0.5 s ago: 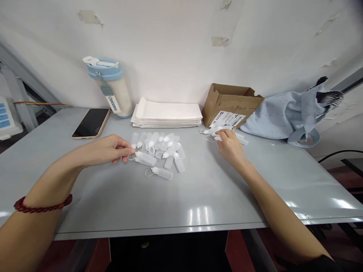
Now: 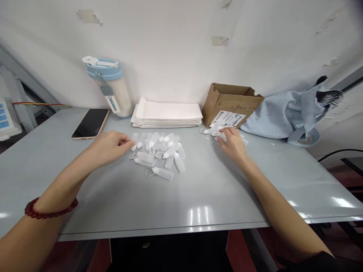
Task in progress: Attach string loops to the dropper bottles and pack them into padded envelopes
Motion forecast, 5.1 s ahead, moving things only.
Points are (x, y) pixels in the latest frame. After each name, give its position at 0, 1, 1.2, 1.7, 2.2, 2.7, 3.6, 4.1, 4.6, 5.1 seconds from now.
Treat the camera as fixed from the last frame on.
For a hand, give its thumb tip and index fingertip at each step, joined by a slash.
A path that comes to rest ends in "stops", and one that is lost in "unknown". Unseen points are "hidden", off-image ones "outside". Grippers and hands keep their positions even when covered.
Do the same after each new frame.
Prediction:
translucent dropper bottle with white cap: (222, 138) (221, 139) (222, 138) (222, 141) (207, 144) (195, 167) (192, 171) stops
left hand: (136, 143)/(130, 151) (140, 143)/(134, 151) (141, 143)/(136, 151) (142, 141)/(140, 145) (157, 149)/(158, 149) (172, 163)/(174, 160) (174, 169)/(175, 176) (174, 170)/(176, 177) (174, 170)/(175, 176) (175, 173)/(176, 180)
right hand: (220, 138)/(218, 132) (219, 141)/(220, 135) (220, 139)/(220, 141) (215, 144)/(217, 143) (207, 142)/(205, 149) (190, 166)/(190, 171) (185, 174)/(183, 175) (185, 174)/(184, 175) (185, 174)/(184, 176) (184, 177)/(185, 178)

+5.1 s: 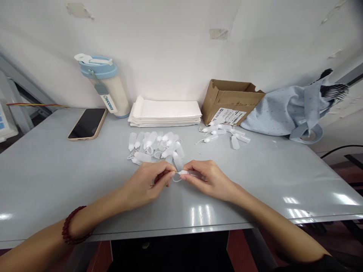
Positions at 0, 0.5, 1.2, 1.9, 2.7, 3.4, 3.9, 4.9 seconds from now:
translucent dropper bottle with white cap: (190, 174) (190, 172) (184, 165) stops
left hand: (173, 173)/(174, 180) (171, 169)/(173, 176) (166, 163)/(164, 172) (167, 166)/(166, 176) (168, 167)/(167, 178) (167, 162)/(168, 172) (169, 166)/(166, 177) (165, 169)/(167, 170)
right hand: (182, 177)/(183, 178) (182, 175)/(183, 176) (188, 167)/(181, 166) (187, 169)/(180, 168) (185, 171)/(179, 170) (188, 168)/(181, 166) (186, 170)/(179, 168) (187, 168)/(181, 171)

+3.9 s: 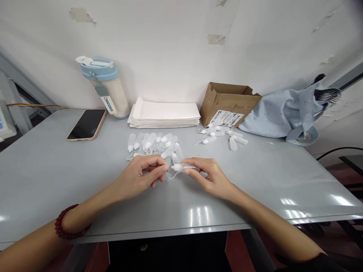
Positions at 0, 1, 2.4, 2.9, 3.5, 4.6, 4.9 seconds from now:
translucent dropper bottle with white cap: (184, 168) (185, 168) (164, 166) (169, 175) stops
translucent dropper bottle with white cap: (209, 140) (209, 140) (209, 140) (209, 142) (208, 142) (188, 161) (186, 164)
left hand: (168, 167)/(165, 178) (164, 170)/(166, 171) (149, 160)/(152, 163) (138, 150)/(145, 151) (144, 152)/(152, 153) (167, 163)/(167, 169) (169, 160)/(169, 168)
right hand: (185, 170)/(178, 169) (185, 169)/(180, 172) (191, 160)/(188, 153) (209, 144)/(206, 142) (211, 146)/(205, 142) (191, 167)/(184, 162) (190, 171)/(182, 164)

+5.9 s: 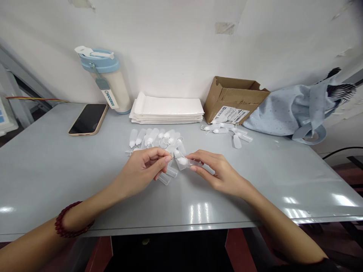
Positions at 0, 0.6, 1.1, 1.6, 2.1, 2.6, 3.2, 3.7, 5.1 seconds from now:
left hand: (172, 158)/(171, 166) (172, 161)/(172, 167) (171, 162)/(172, 167) (171, 163)/(172, 167) (171, 165)/(170, 170) (170, 169)/(171, 173) (170, 165)/(171, 168) (170, 168)/(172, 172) (170, 166)/(172, 169)

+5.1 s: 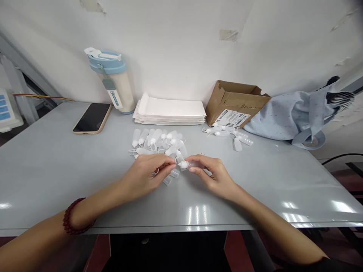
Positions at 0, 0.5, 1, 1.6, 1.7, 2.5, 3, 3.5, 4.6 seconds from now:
translucent dropper bottle with white cap: (189, 165) (188, 168) (179, 158) (170, 162) (175, 172) stops
translucent dropper bottle with white cap: (214, 130) (214, 130) (214, 130) (214, 130) (214, 130) (214, 136) (204, 149) (196, 157) (193, 163)
left hand: (173, 166)/(174, 169) (173, 169)/(175, 173) (162, 157)/(162, 160) (159, 152)/(155, 156) (158, 151)/(155, 156) (160, 151)/(158, 155) (166, 154)/(169, 147) (171, 162)/(172, 165) (172, 162)/(173, 168)
right hand: (191, 167)/(184, 163) (189, 170)/(181, 166) (195, 160)/(191, 154) (217, 139)/(213, 135) (219, 137)/(215, 132) (215, 137)/(209, 132) (203, 151)/(195, 145) (197, 161)/(188, 154) (195, 167)/(185, 161)

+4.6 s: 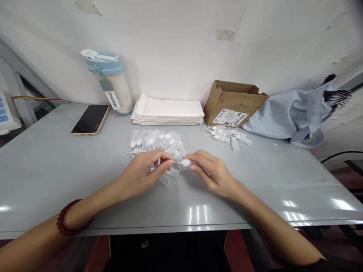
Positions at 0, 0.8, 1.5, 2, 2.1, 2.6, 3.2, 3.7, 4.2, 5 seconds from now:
translucent dropper bottle with white cap: (190, 163) (190, 163) (188, 166) (188, 166) (188, 166) (188, 166) (186, 168) (189, 164) (187, 168) (177, 153)
left hand: (170, 162)/(171, 168) (173, 164)/(173, 170) (173, 166)/(171, 173) (172, 167)/(172, 174) (172, 167)/(172, 173) (173, 166)/(173, 172) (173, 167)/(174, 175) (172, 159)/(170, 173) (173, 168)/(174, 175) (160, 154)/(161, 158)
right hand: (193, 167)/(183, 161) (193, 167)/(183, 162) (191, 169)/(182, 166) (190, 170)/(181, 166) (190, 170)/(181, 166) (190, 170)/(181, 164) (187, 173)/(179, 169) (191, 169)/(181, 162) (190, 172)/(180, 167) (195, 160)/(190, 152)

